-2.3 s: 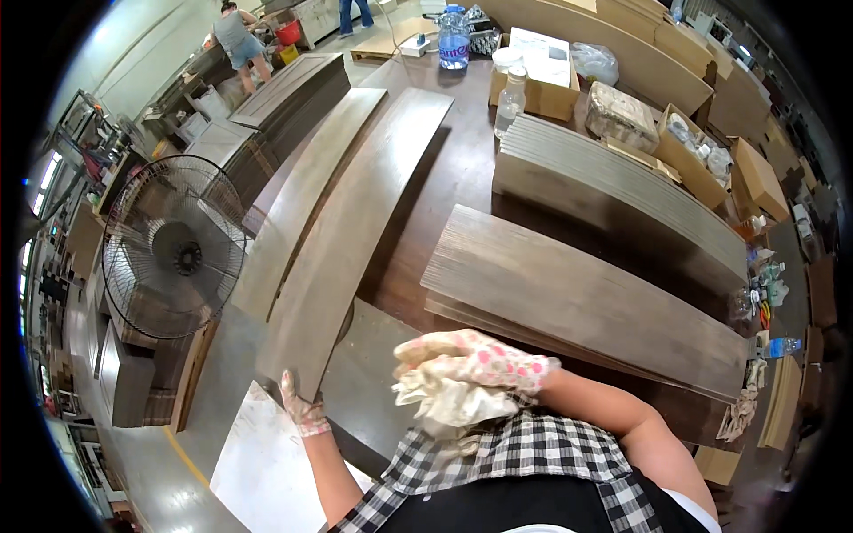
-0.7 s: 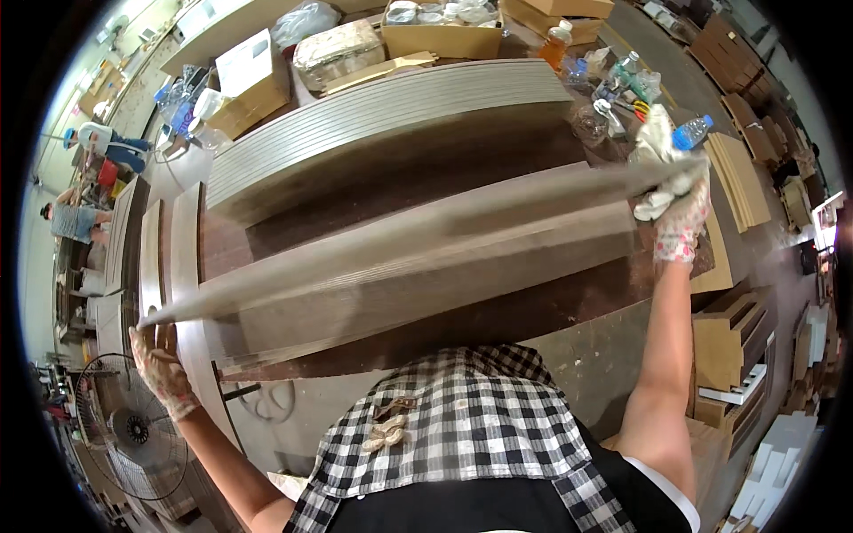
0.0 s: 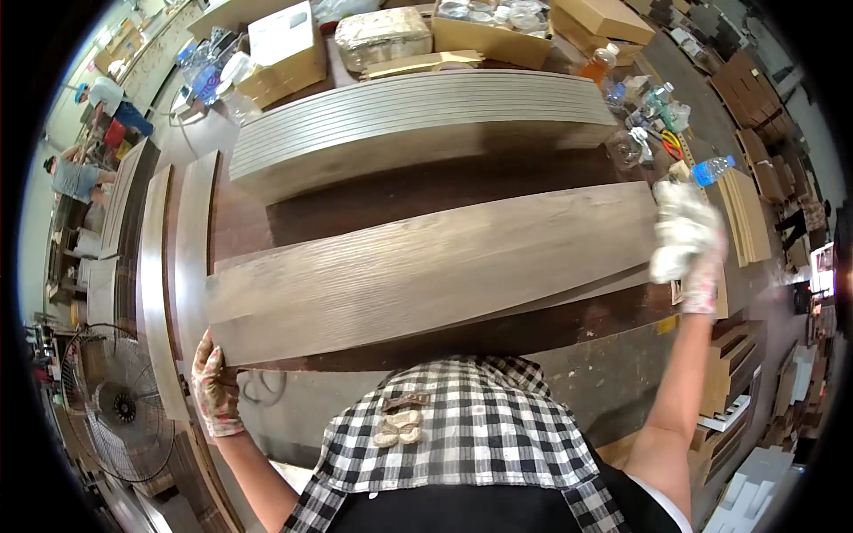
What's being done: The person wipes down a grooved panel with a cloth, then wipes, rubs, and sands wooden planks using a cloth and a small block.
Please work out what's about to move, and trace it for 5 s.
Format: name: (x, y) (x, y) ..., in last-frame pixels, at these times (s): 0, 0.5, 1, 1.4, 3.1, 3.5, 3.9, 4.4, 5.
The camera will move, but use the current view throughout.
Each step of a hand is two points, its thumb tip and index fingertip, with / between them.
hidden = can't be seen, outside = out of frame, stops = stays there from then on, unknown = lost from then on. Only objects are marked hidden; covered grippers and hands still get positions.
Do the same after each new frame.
crumpled white cloth: (680, 229) (275, 279) (689, 253) (539, 352) (302, 272) (659, 237) (648, 234) (674, 234) (580, 247)
long grey-brown wooden plank: (446, 270) (437, 265) (420, 264) (417, 266) (188, 294) stops
long grey-brown wooden plank: (461, 274) (461, 274) (461, 274) (461, 274) (461, 274) (457, 269) (469, 269) (461, 286) (437, 288)
left hand: (215, 349)/(212, 326) (227, 345)/(224, 322) (219, 343)/(224, 321) (210, 317)/(216, 319) (190, 342)/(174, 326) (232, 295)/(215, 269) (221, 287)/(207, 267) (196, 351)/(175, 334) (230, 355)/(218, 332)
right hand: (707, 226)/(698, 209) (296, 364)/(272, 315) (698, 243)/(696, 232) (549, 311)/(524, 313) (311, 295)/(320, 272) (647, 234)/(653, 226) (659, 213)/(658, 208) (686, 248)/(675, 228) (559, 267)/(570, 233)

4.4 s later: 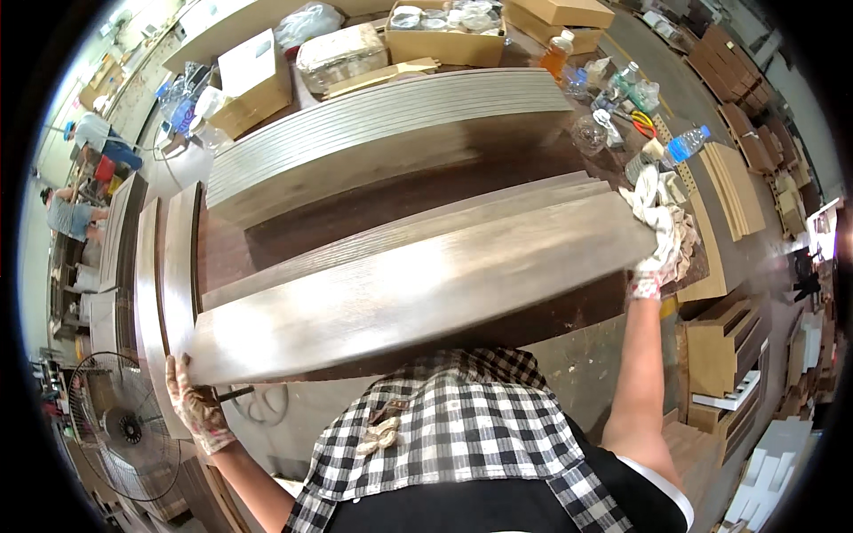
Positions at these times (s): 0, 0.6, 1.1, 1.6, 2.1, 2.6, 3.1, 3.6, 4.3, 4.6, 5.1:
crumpled white cloth: (653, 213) (543, 238) (233, 321) (635, 202) (648, 305) (523, 364) (461, 373) (403, 355) (236, 396) (233, 430) (273, 303)
long grey-brown wooden plank: (433, 290) (400, 295) (404, 292) (415, 291) (385, 291) (372, 292) (370, 297) (324, 307) (217, 349) (219, 342) (188, 328)
left hand: (188, 368)/(168, 353) (218, 371)/(208, 350) (197, 377)/(215, 350) (207, 359)/(204, 343) (215, 362)/(211, 347) (210, 351)/(212, 330) (207, 344)/(213, 322) (209, 417)/(210, 388) (249, 470)/(243, 464) (242, 453)/(239, 446) (194, 409)/(177, 405)
right hand: (668, 226)/(653, 207) (525, 260)/(531, 225) (240, 387)/(213, 353) (641, 200)/(645, 186) (666, 274)/(646, 271) (526, 318)/(519, 329) (476, 320)/(457, 333) (397, 327)/(391, 311) (219, 387)/(222, 392) (212, 414)/(219, 406) (288, 302)/(277, 274)

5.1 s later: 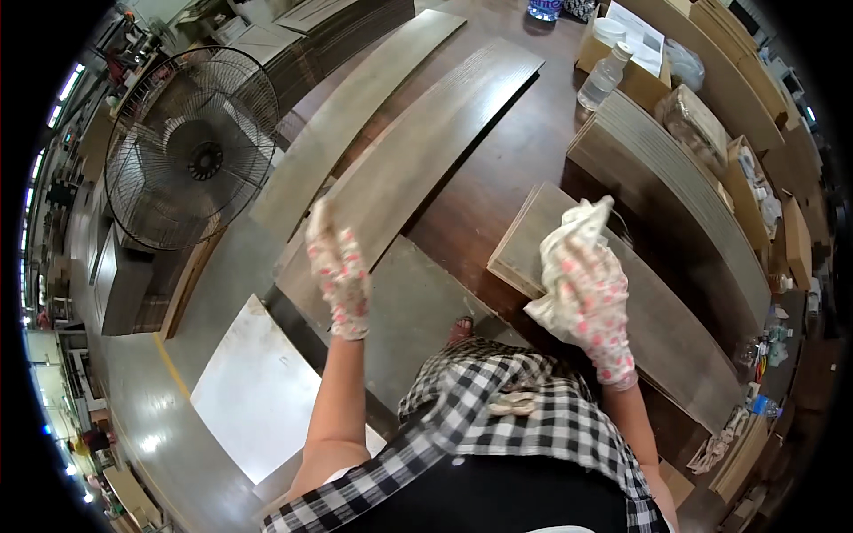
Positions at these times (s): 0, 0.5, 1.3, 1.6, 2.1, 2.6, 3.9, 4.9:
crumpled white cloth: (570, 260) (685, 336) (705, 369) (676, 372) (704, 395) (506, 379) (473, 325) (520, 354)
long grey-brown wooden plank: (407, 167) (407, 167) (407, 167) (407, 167) (407, 167) (407, 167) (436, 208) (358, 117)
left hand: (347, 233)/(325, 207) (544, 261)/(544, 219) (660, 362)/(687, 306) (650, 383)/(685, 361) (680, 423)/(693, 389) (322, 329)/(335, 324) (384, 344)/(380, 323) (273, 223)/(281, 238)
right hand: (591, 279)/(603, 249) (689, 336)/(694, 317) (687, 383)/(715, 363) (742, 420)/(746, 405) (701, 418)/(724, 382) (509, 346)/(493, 335) (443, 302)/(435, 287) (503, 298)/(487, 283)

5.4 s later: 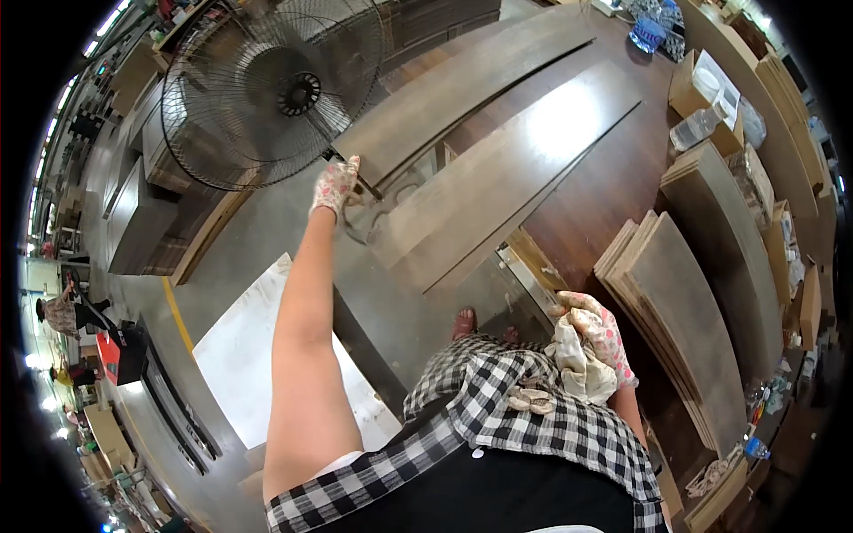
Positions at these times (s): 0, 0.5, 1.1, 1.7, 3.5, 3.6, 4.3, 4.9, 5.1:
crumpled white cloth: (581, 357) (639, 345) (690, 385) (687, 393) (463, 405) (463, 404) (460, 398) (436, 359) (500, 337)
small sanding block: hidden hidden hidden hidden (484, 337) (485, 335) (477, 340) (530, 348) (554, 344)
long grey-brown wooden plank: (453, 91) (504, 149) stops
left hand: (358, 165)/(355, 175) (631, 377)/(664, 307) (692, 384)/(700, 370) (687, 391)/(697, 377) (469, 401)/(470, 386) (469, 400)/(471, 385) (465, 398)/(470, 381) (446, 345)/(440, 333) (501, 336)/(505, 324)
right hand: (574, 313)/(562, 298) (682, 301)/(676, 270) (742, 435)/(746, 430) (750, 440)/(750, 442) (487, 359)/(488, 332) (488, 356)/(489, 329) (479, 357)/(479, 334) (522, 359)/(538, 336) (546, 356)/(564, 334)

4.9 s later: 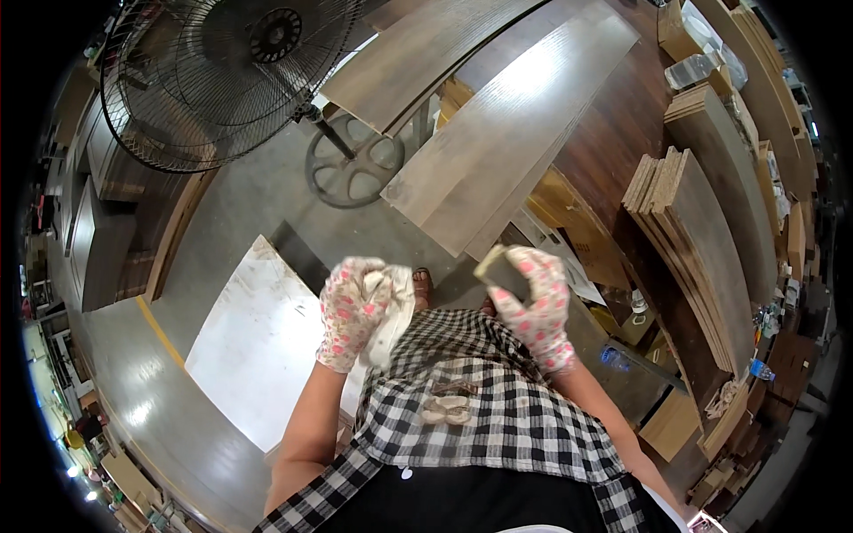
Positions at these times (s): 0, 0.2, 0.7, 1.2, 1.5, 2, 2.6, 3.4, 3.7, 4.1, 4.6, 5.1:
crumpled white cloth: (386, 306) (460, 264) (392, 311) (359, 265) (390, 262) (362, 240) (657, 232) (525, 79) (601, 155) (714, 327) (707, 300) (516, 91)
small sanding block: (503, 273) (533, 266) (549, 267) (554, 284) (549, 288) (580, 303) (730, 252) (730, 272) (731, 266) (738, 408) (742, 392) (752, 343)
long grey-brown wooden plank: (510, 124) (510, 124) (510, 124) (510, 124) (513, 116) (444, 13) stops
long grey-brown wooden plank: (714, 253) (714, 253) (714, 253) (714, 253) (714, 253) (714, 253) (714, 253) (714, 253) (714, 253) (714, 253) (714, 253) (662, 263)
left hand: (395, 287)/(386, 273) (461, 263)/(463, 246) (397, 295)/(391, 283) (362, 227)/(349, 195) (397, 219)/(384, 184) (361, 191)/(354, 162) (667, 203)/(687, 180) (529, 32)/(537, 9) (604, 135)/(626, 102) (717, 330)/(740, 320) (701, 295)/(726, 286) (532, 48)/(520, 27)
right hand: (494, 289)/(510, 256) (525, 282)/(545, 250) (543, 281)/(561, 251) (551, 297)/(564, 269) (544, 299)/(557, 273) (590, 315)/(591, 282) (743, 270)/(742, 250) (742, 284)/(743, 264) (740, 286)/(744, 265) (737, 423)/(744, 408) (742, 404)/(746, 389) (760, 348)/(754, 346)

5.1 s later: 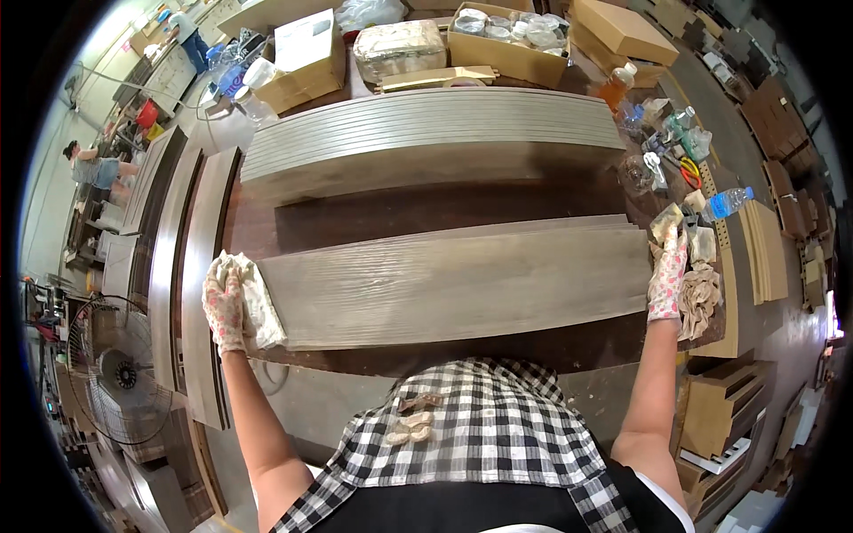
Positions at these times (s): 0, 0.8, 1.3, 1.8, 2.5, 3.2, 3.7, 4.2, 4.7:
crumpled white cloth: (251, 297) (219, 360) (398, 288) (266, 299) (336, 316) (342, 326) (360, 315) (592, 265) (528, 266)
small sanding block: (666, 224) (702, 246) (482, 190) (463, 185) (238, 247) (410, 219) (683, 215) (688, 321) (640, 243)
long grey-brown wooden plank: (460, 284) (443, 277) stops
left hand: (231, 269)/(221, 257) (176, 348)/(174, 337) (395, 263)/(386, 224) (263, 276)/(253, 255) (368, 303)/(361, 268) (358, 322)/(354, 289) (353, 291)/(351, 266) (619, 253)/(625, 225) (530, 241)/(541, 205)
right hand: (676, 224)/(676, 219) (717, 255)/(706, 238) (490, 185)/(488, 165) (466, 182)/(463, 156) (232, 248)/(234, 226) (415, 229)/(402, 201) (684, 209)/(697, 193) (698, 325)/(702, 311) (650, 252)/(660, 232)

